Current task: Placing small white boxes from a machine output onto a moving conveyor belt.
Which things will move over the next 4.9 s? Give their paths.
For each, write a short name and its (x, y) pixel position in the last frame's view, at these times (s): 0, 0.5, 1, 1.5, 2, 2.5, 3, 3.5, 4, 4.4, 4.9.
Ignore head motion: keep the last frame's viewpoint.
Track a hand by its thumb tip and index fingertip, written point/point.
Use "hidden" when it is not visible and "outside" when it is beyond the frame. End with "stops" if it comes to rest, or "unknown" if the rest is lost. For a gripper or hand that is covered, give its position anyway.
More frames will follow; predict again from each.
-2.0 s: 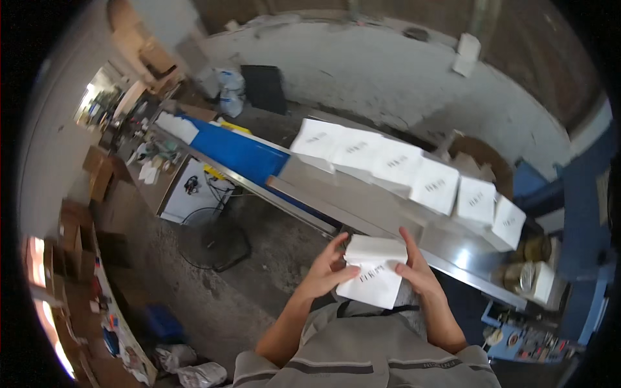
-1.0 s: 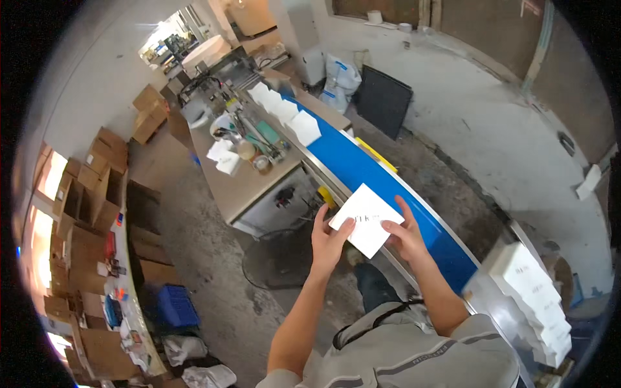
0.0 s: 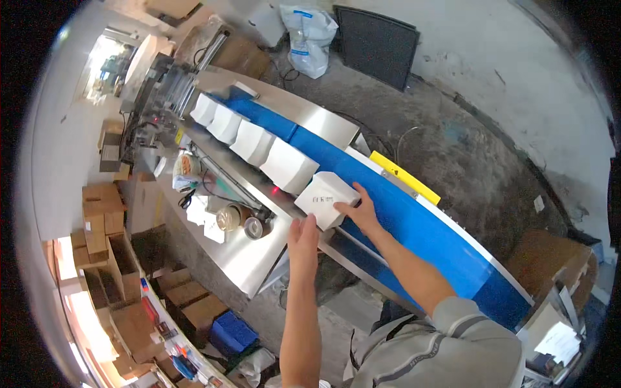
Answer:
white printed napkin stack: (548, 334) (548, 334) (548, 334) (548, 334) (548, 334) (548, 334) (549, 329) (547, 327) (540, 320) (515, 322) (383, 248)
white printed napkin stack: (558, 338) (558, 338) (558, 338) (558, 338) (558, 338) (558, 338) (558, 338) (558, 338) (554, 330) (549, 327) (549, 327)
left hand: (312, 217)/(309, 215) (319, 191)/(322, 199) (317, 184)/(327, 185) (320, 185)/(330, 184) (372, 310)/(372, 295) (479, 342)/(477, 328) (541, 306)/(533, 296) (540, 308)/(533, 296) (533, 304)/(527, 292) (503, 309)/(505, 286) (385, 241)/(382, 227)
right hand: (341, 205)/(360, 183) (334, 190)/(344, 175) (333, 183)/(341, 171) (335, 181)/(343, 168) (401, 277)/(405, 257) (494, 379)/(504, 363) unknown

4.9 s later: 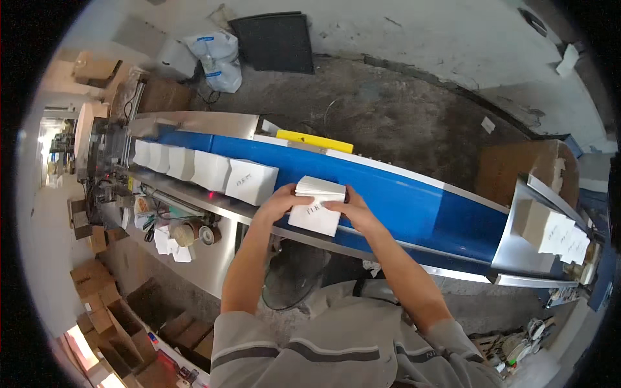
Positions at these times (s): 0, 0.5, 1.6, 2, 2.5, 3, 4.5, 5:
white printed napkin stack: (316, 206) (300, 194) (395, 216) stops
white printed napkin stack: (541, 227) (541, 227) (541, 227) (541, 227) (513, 218) (427, 211) (364, 204) (364, 204)
white printed napkin stack: (562, 236) (562, 236) (562, 236) (562, 236) (562, 236) (562, 236) (562, 236) (523, 217)
white printed napkin stack: hidden hidden (585, 257) (579, 244) (580, 241) (580, 241) (570, 244) (576, 250)
left hand: (316, 199)/(315, 189) (298, 184)/(298, 177) (471, 189)/(458, 185) (481, 191)/(474, 194) (495, 198)/(485, 194) (418, 203)/(411, 199) (518, 199)/(508, 198) (512, 197)/(501, 193)
right hand: (332, 203)/(347, 186) (312, 194)/(332, 181) (588, 260)/(590, 262) (578, 244)/(576, 245) (589, 251)/(595, 245) (451, 205)/(433, 198) (582, 248)/(578, 246) (585, 251)/(586, 248)

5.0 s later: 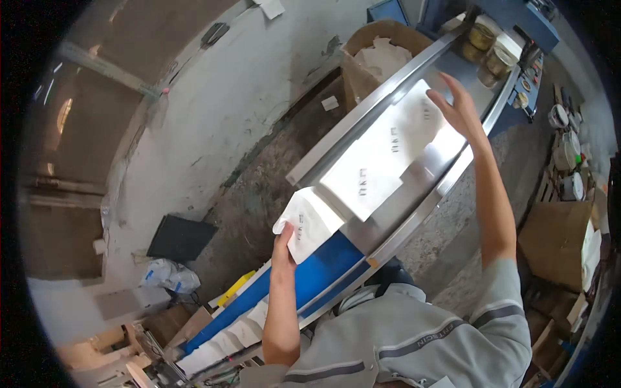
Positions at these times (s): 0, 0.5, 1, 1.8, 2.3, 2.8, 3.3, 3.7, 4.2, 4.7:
white printed napkin stack: (309, 223) (281, 293) (294, 293) stops
white printed napkin stack: (361, 181) (361, 181) (361, 181) (361, 181) (345, 194) (337, 193) (331, 194) (335, 193) (300, 237) (293, 260)
white printed napkin stack: (423, 113) (412, 119) (412, 119) (412, 119) (412, 119) (412, 119) (412, 119) (406, 124) (385, 145) (385, 145)
left hand: (289, 225)/(298, 218) (281, 286)/(285, 276) (291, 283)/(290, 278) (295, 231)/(294, 225) (319, 197)/(325, 193) (311, 196)/(321, 192) (308, 188)/(322, 187) (307, 194)/(319, 195) (284, 234)/(295, 225) (287, 254)/(286, 247)
right hand: (429, 95)/(435, 81) (292, 268)/(297, 262) (297, 284)/(303, 270) (437, 100)/(442, 93) (437, 138)/(433, 130) (357, 223)/(369, 222) (363, 207)/(363, 193) (402, 104)/(411, 105) (350, 192)/(357, 151) (298, 255)/(301, 240)

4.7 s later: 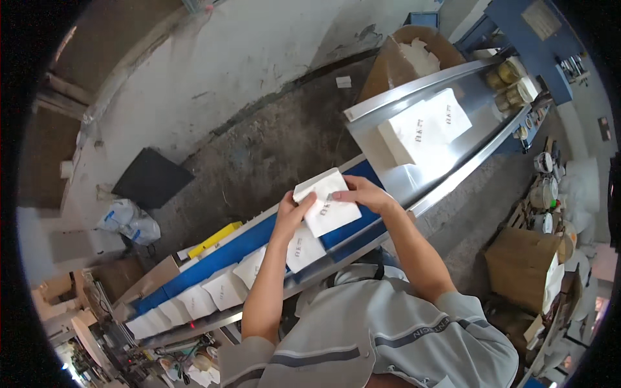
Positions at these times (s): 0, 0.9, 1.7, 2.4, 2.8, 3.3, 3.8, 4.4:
white printed napkin stack: (326, 202) (345, 218) stops
white printed napkin stack: (411, 135) (411, 135) (411, 135) (411, 135) (411, 135) (411, 135) (358, 158) (307, 159)
white printed napkin stack: (448, 114) (448, 114) (448, 114) (448, 114) (448, 114) (435, 119) (414, 128) (414, 128)
left hand: (316, 196)/(310, 191) (336, 217)/(329, 212) (279, 236)/(278, 242) (320, 216)/(302, 202) (341, 200)/(337, 195) (365, 151)/(366, 154) (335, 155)/(336, 153) (291, 162)/(296, 158)
right hand: (338, 195)/(333, 184) (352, 211)/(351, 204) (293, 228)/(315, 219) (345, 207)/(362, 182) (360, 214)/(362, 194) (452, 108)/(449, 105) (404, 170)/(406, 144) (351, 150)/(328, 154)

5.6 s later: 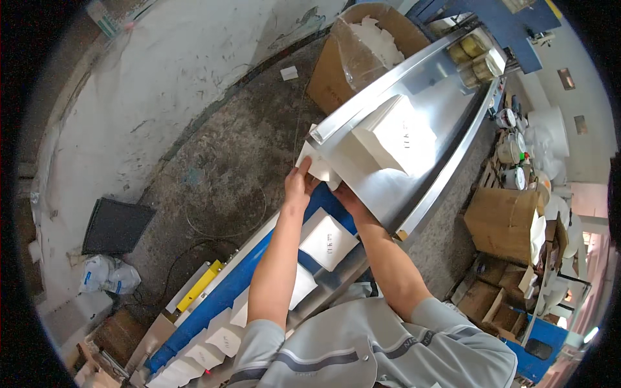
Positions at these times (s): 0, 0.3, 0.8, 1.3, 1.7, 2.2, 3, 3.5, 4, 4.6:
white printed napkin stack: (319, 163) (324, 172) (343, 191) (348, 203) (348, 212) (355, 207) (374, 220) stops
white printed napkin stack: (396, 135) (396, 135) (396, 135) (396, 135) (396, 135) (396, 135) (349, 173) (350, 265) (440, 246) hidden
left hand: (313, 160)/(315, 159) (317, 165)/(317, 165) (336, 178)/(332, 172) (342, 204)/(331, 193) (370, 190)/(369, 173) (346, 186)/(348, 174) (334, 175)/(333, 165) (327, 263)/(314, 244) (417, 256)/(402, 233) (439, 249)/(429, 238)
right hand: (360, 168)/(347, 162) (366, 169)/(358, 160) (381, 185)/(375, 179) (377, 190)/(377, 185) (380, 212)/(381, 214) (359, 231)/(361, 225) (365, 154)/(356, 134) (387, 233)/(361, 229) (454, 243)/(442, 221) (396, 147)/(385, 147)

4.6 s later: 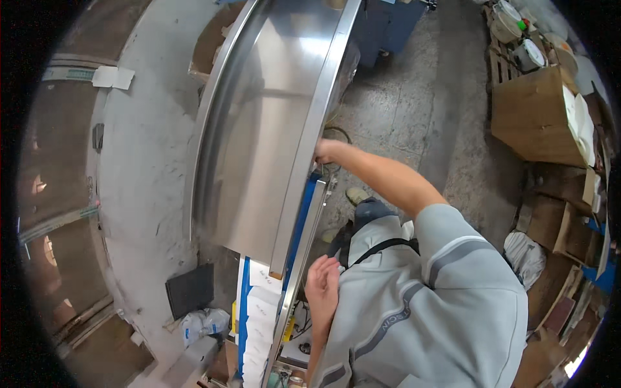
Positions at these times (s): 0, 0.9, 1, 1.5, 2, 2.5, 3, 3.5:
left hand: (338, 271)/(329, 258) (230, 262)/(232, 256) (236, 234)/(241, 230) (268, 215)/(270, 204) (272, 209)/(273, 199) (261, 199)/(265, 191) (256, 203)/(262, 195) (217, 233)/(221, 226)
right hand: (296, 152)/(294, 154) (343, 150)/(342, 146) (358, 149)/(360, 149) (396, 198)/(400, 195) (387, 208)/(391, 204) (393, 210)/(398, 207) (401, 215)/(405, 213) (394, 205)/(400, 202)

